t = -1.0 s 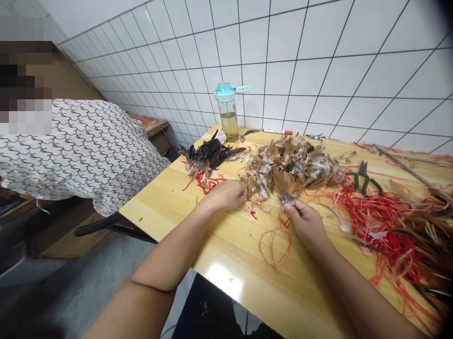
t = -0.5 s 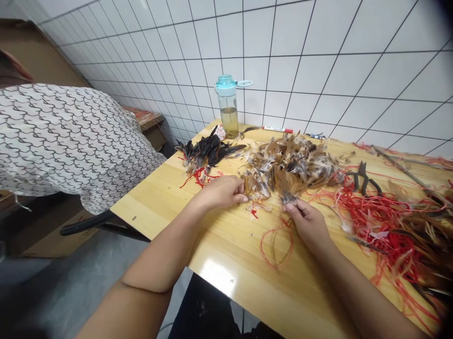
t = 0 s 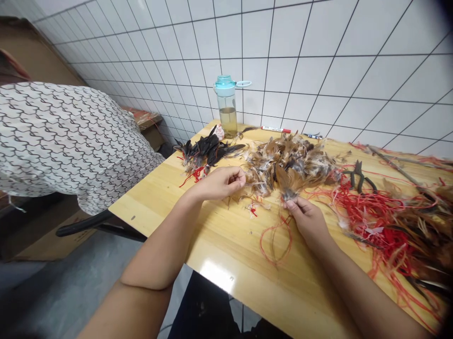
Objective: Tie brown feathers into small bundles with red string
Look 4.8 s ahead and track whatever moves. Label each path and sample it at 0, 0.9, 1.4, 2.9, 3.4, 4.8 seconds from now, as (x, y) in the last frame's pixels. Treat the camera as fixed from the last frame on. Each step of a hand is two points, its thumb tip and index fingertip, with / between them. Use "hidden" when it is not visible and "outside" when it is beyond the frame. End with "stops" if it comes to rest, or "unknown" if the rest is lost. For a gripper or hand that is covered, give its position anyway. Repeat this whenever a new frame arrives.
bundle of brown feathers: (289, 184) (289, 183) (289, 183) (283, 188) (280, 193) (290, 183)
left hand: (243, 185)/(242, 186) (250, 198)/(250, 198) (246, 201)/(248, 204) (270, 201)/(271, 205) (274, 203)/(273, 206) (278, 205)/(277, 204)
right hand: (287, 202)/(285, 210) (287, 201)/(284, 208) (286, 201)/(285, 209) (283, 204)/(281, 212) (277, 208)/(278, 214) (286, 201)/(285, 206)

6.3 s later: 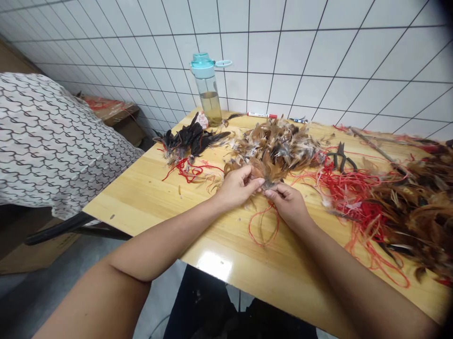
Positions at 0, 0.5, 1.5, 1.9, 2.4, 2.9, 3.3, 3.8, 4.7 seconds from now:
left hand: (265, 181)/(261, 181) (269, 191)/(261, 189) (261, 178)/(258, 175) (226, 167)/(230, 167) (223, 167)/(236, 163) (224, 164)/(236, 161) (226, 153)/(224, 155) (253, 172)/(246, 170) (259, 181)/(261, 182)

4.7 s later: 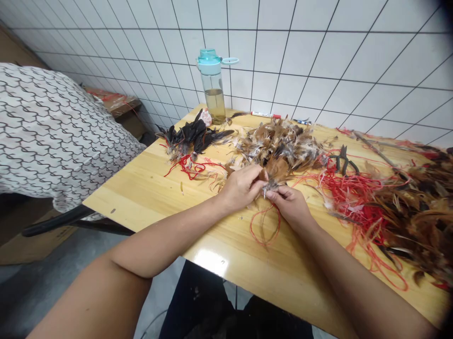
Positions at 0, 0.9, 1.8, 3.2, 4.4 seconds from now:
bundle of brown feathers: (276, 174) (284, 170) (277, 179) (270, 174) (279, 171)
left hand: (263, 181)/(265, 182) (260, 195)/(256, 197) (267, 188)/(263, 188) (269, 187)/(265, 185) (259, 182)/(259, 181)
right hand: (265, 193)/(264, 195) (273, 185)/(276, 193) (265, 194)/(265, 200) (266, 194)/(270, 203) (273, 187)/(271, 195)

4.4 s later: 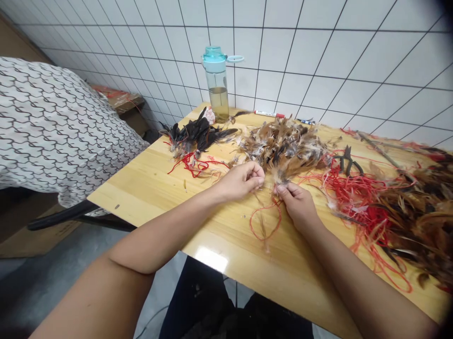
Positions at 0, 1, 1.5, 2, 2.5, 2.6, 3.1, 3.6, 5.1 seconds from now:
bundle of brown feathers: (282, 170) (280, 174) (278, 174) (268, 173) (268, 172) (268, 172) (269, 172) (272, 178) (290, 166)
left hand: (263, 181)/(262, 180) (275, 186)/(267, 182) (278, 191)/(271, 192) (276, 184)/(269, 189) (276, 183)/(270, 189) (276, 184)/(270, 190) (277, 190)/(270, 190) (274, 194)/(276, 190) (243, 162)/(243, 160)
right hand: (277, 186)/(274, 194) (272, 191)/(277, 201) (270, 193)/(271, 203) (267, 197)/(263, 198) (266, 196)/(265, 198) (266, 195)/(264, 198) (267, 196)/(267, 199) (267, 196)/(269, 204) (281, 181)/(278, 189)

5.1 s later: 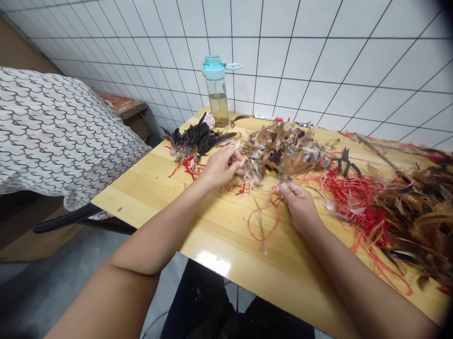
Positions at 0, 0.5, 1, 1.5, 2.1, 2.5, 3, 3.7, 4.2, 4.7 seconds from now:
bundle of brown feathers: (287, 169) (287, 169) (284, 171) (276, 175) (285, 168) (285, 168) (277, 172) (281, 170) stops
left hand: (242, 165)/(241, 163) (252, 188)/(246, 189) (265, 183)/(258, 184) (274, 190)/(267, 190) (230, 169)/(236, 169) (235, 164)/(235, 165) (272, 187)/(265, 188) (233, 160)/(238, 160) (226, 164)/(230, 164) (260, 174)/(252, 173)
right hand: (278, 183)/(276, 192) (278, 183)/(276, 192) (274, 186)/(271, 191) (268, 192)/(265, 199) (278, 184)/(276, 191) (278, 185)/(276, 191) (271, 189)/(270, 196) (272, 187)/(272, 195) stops

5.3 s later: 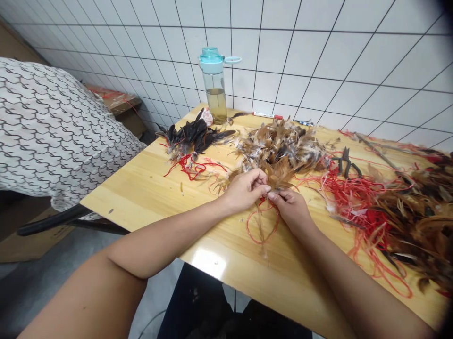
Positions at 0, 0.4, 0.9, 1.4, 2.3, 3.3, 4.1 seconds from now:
bundle of brown feathers: (277, 175) (282, 171) (283, 171) (281, 172) (282, 171) (305, 164) (294, 167)
left hand: (270, 189)/(265, 188) (238, 161)/(241, 162) (235, 163)/(236, 164) (227, 159)/(234, 158) (223, 160)/(231, 158) (301, 177)/(290, 175) (248, 158)/(250, 161)
right hand: (267, 194)/(266, 201) (272, 190)/(271, 197) (272, 190)/(271, 197) (271, 191)/(273, 200) (271, 191)/(274, 201) (288, 179)/(283, 183) (283, 183)/(281, 189)

